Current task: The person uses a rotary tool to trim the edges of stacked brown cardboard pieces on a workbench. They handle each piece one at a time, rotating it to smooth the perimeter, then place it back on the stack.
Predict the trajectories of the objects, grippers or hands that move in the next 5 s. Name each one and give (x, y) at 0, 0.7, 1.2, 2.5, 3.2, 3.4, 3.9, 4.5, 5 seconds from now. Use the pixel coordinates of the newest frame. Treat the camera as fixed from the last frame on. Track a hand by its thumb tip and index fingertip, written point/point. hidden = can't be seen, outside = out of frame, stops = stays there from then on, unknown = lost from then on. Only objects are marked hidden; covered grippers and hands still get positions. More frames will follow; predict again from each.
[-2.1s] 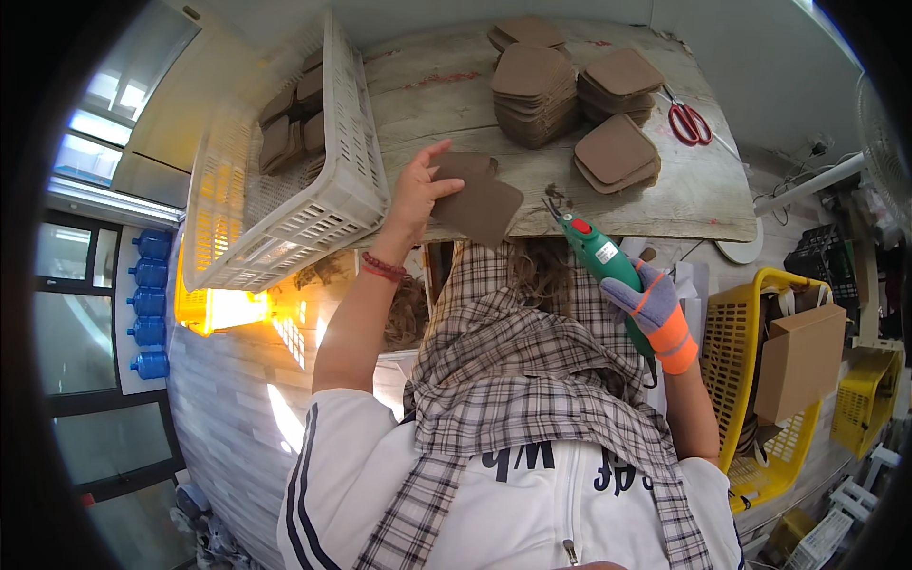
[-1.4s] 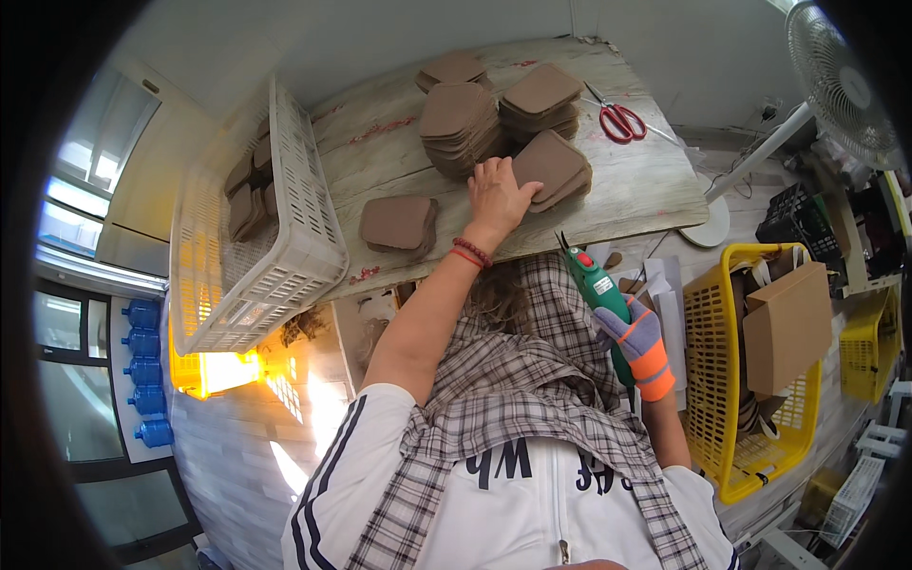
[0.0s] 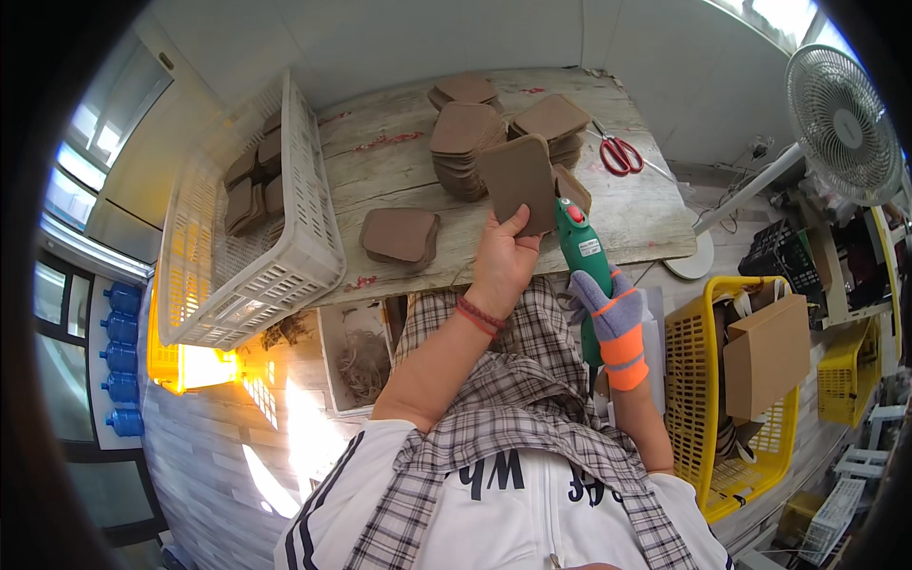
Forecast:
green electric trimming tool: (583, 247) (596, 274) (570, 279) (515, 295) (563, 304) (544, 303) (541, 311) (515, 289) (576, 292)
brown rounded cardboard piece: (517, 182) (510, 225) (501, 269) (469, 313) (417, 238) (452, 261) (451, 264) (461, 287) (405, 227)
left hand: (523, 205)/(514, 187) (496, 242)/(497, 214) (485, 278)/(494, 254) (469, 293)/(476, 252) (405, 223)/(399, 201) (438, 241)/(432, 226) (449, 246)/(443, 233) (458, 261)/(454, 248) (383, 204)/(373, 191)
right hand: (575, 274)/(581, 268) (597, 302)/(600, 295) (572, 307)/(576, 297) (523, 320)/(529, 305) (563, 331)/(571, 315) (545, 336)/(558, 306) (542, 344)/(558, 311) (518, 321)/(532, 296) (573, 319)/(580, 306)

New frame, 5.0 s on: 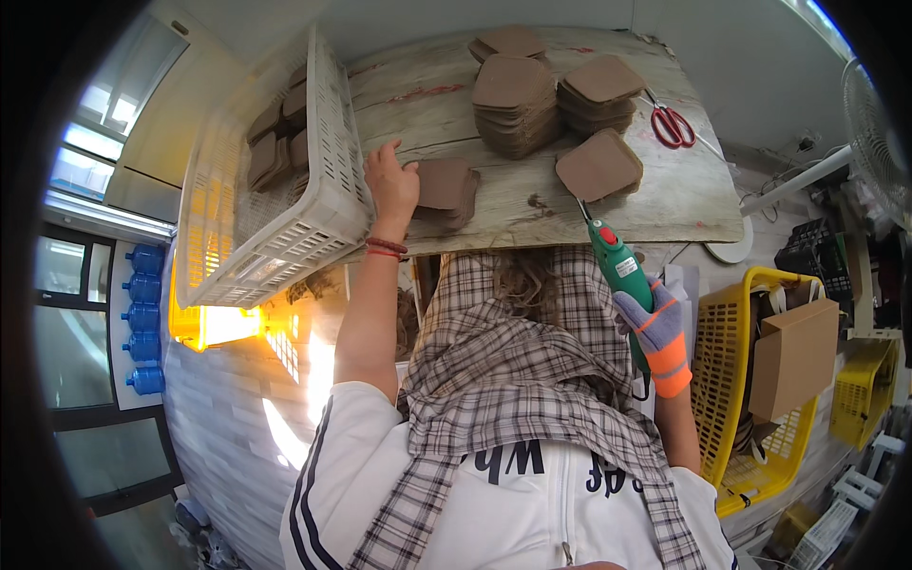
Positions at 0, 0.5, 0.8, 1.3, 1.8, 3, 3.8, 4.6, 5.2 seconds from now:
green electric trimming tool: (620, 266) (640, 279) (643, 276) (627, 242) (624, 233) (621, 268) (600, 277) (574, 282) (592, 250)
brown rounded cardboard piece: (597, 165) (601, 167) (607, 167) (540, 129) (556, 152) (546, 233) (504, 246) (508, 271) (432, 185)
left hand: (417, 159)/(406, 145) (581, 180)/(562, 151) (582, 175)/(567, 158) (543, 150)/(532, 133) (559, 175)/(551, 154) (525, 244)/(541, 219) (491, 234)/(494, 217) (505, 252)/(508, 216) (414, 169)/(403, 144)
right hand: (615, 295)/(623, 281) (633, 303)/(639, 299) (635, 300)/(642, 294) (619, 270)/(626, 262) (616, 260)/(622, 253) (620, 298)/(627, 281) (604, 307)/(606, 295) (580, 309)/(587, 296) (591, 277)/(595, 269)

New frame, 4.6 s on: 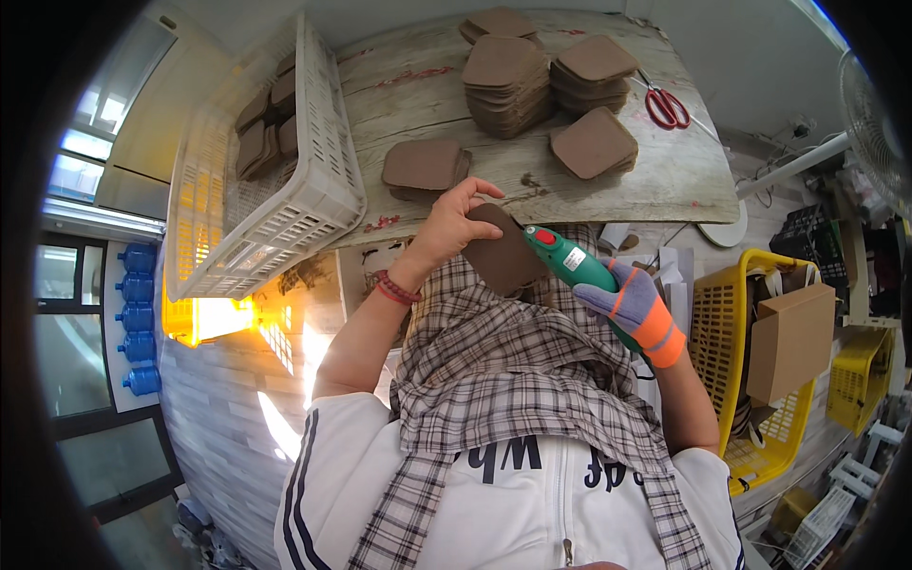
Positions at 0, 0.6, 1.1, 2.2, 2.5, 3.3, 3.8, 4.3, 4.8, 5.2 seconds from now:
green electric trimming tool: (570, 261) (587, 228) (630, 259) (620, 223) (624, 217) (645, 214) (623, 253) (602, 240) (597, 256) (589, 263)
brown rounded cardboard piece: (502, 249) (423, 165) stops
brown rounded cardboard piece: (593, 142) (593, 142) (601, 140) (542, 113) (557, 131) (573, 177) (541, 204) (534, 228) (497, 216) (502, 234)
left hand: (498, 231)/(501, 195) (404, 150)/(393, 125) (573, 155)/(556, 131) (540, 136)/(523, 116) (557, 152)/(541, 129) (558, 196)/(558, 166) (518, 213)/(534, 187) (512, 235)/(532, 211) (489, 203)/(484, 188) (494, 214)/(496, 199)
right hand: (576, 289)/(582, 276) (587, 256)/(591, 248) (627, 283)/(630, 281) (614, 247)/(619, 246) (617, 244)/(622, 240) (639, 244)/(643, 238) (623, 284)/(632, 265) (602, 272)/(607, 258) (600, 283)/(602, 276) (595, 290)/(598, 279)

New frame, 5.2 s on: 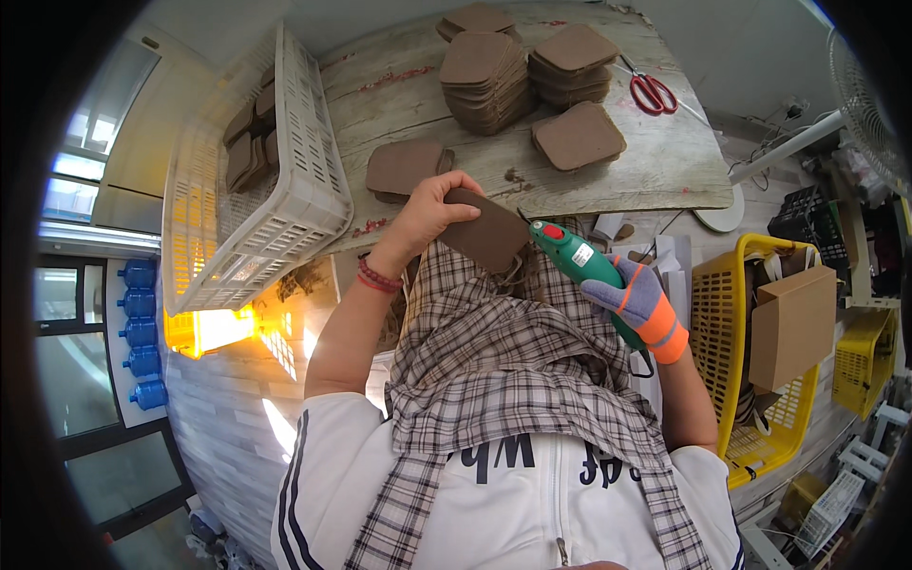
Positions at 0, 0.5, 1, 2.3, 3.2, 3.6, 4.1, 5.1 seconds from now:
green electric trimming tool: (577, 256) (562, 256) (537, 239) (624, 250) (615, 209) (631, 199) (628, 234) (596, 248)
brown rounded cardboard piece: (484, 232) (491, 247) (483, 259) (402, 165) stops
brown rounded cardboard piece: (579, 135) (579, 135) (579, 135) (579, 124) (542, 139) (564, 167) (538, 189) (497, 220)
left hand: (478, 212)/(479, 197) (489, 228)/(493, 181) (473, 226)/(476, 166) (563, 151)/(546, 139) (550, 162)/(541, 139) (562, 189)/(559, 165) (520, 205)/(530, 175) (488, 203)/(482, 188)
right hand: (584, 284)/(587, 272) (570, 285)/(575, 267) (547, 267)/(553, 252) (619, 271)/(622, 270) (608, 235)/(613, 235) (625, 226)/(627, 228) (625, 264)/(633, 250) (599, 277)/(603, 266)

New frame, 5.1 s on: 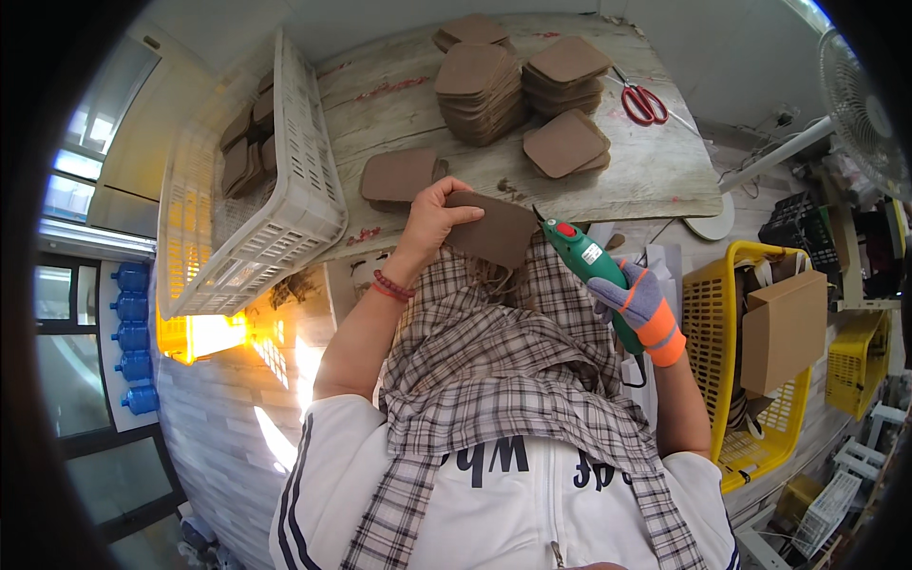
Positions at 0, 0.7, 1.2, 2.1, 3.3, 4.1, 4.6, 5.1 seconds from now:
green electric trimming tool: (587, 256) (568, 260) (549, 255) (616, 259) (603, 226) (608, 210) (620, 214) (605, 244)
brown rounded cardboard piece: (490, 229) (500, 251) (494, 264) (397, 171) stops
brown rounded cardboard piece: (564, 144) (564, 144) (564, 144) (570, 143) (510, 122) (540, 150) (542, 175) (519, 203)
left hand: (481, 213)/(475, 198) (497, 230)/(500, 208) (493, 247)/(506, 192) (554, 164)/(529, 136) (510, 139)/(497, 128) (550, 177)/(534, 149) (536, 199)/(530, 166) (500, 219)/(514, 188)
right hand: (590, 285)/(594, 274) (574, 287)/(581, 278) (556, 281)/(562, 270) (612, 284)/(616, 286) (597, 250)/(601, 248) (599, 233)/(604, 234) (615, 240)/(620, 238) (605, 275)/(613, 258)

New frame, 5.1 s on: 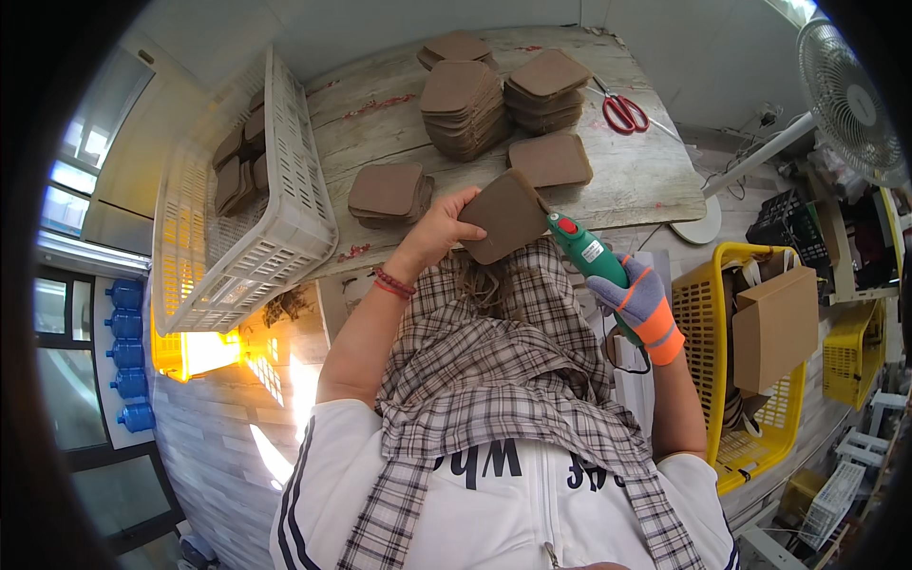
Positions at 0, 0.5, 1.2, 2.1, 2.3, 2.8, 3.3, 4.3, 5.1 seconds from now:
green electric trimming tool: (589, 252) (570, 251) (564, 271) (529, 259) (554, 250) (592, 268) (602, 269) (583, 228) (602, 243)
brown rounded cardboard piece: (503, 217) (500, 243) (473, 243) (484, 278) (406, 203) (385, 185) stops
brown rounded cardboard piece: (550, 160) (550, 160) (550, 160) (550, 160) (550, 160) (550, 160) (582, 160) (511, 160) (514, 201)
left hand: (485, 233)/(498, 201) (483, 256)/(499, 228) (463, 225)/(460, 212) (482, 259)/(490, 205) (393, 186)/(379, 150) (522, 172)/(518, 139) (534, 179)/(525, 162) (517, 180)/(508, 163) (499, 216)/(503, 187)
right hand: (589, 283)/(597, 266) (572, 277)/(576, 273) (569, 298)/(575, 290) (536, 285)/(542, 275) (556, 275)/(559, 269) (590, 292)/(596, 294) (600, 290)/(605, 294) (577, 251)/(583, 252) (600, 270)/(604, 267)

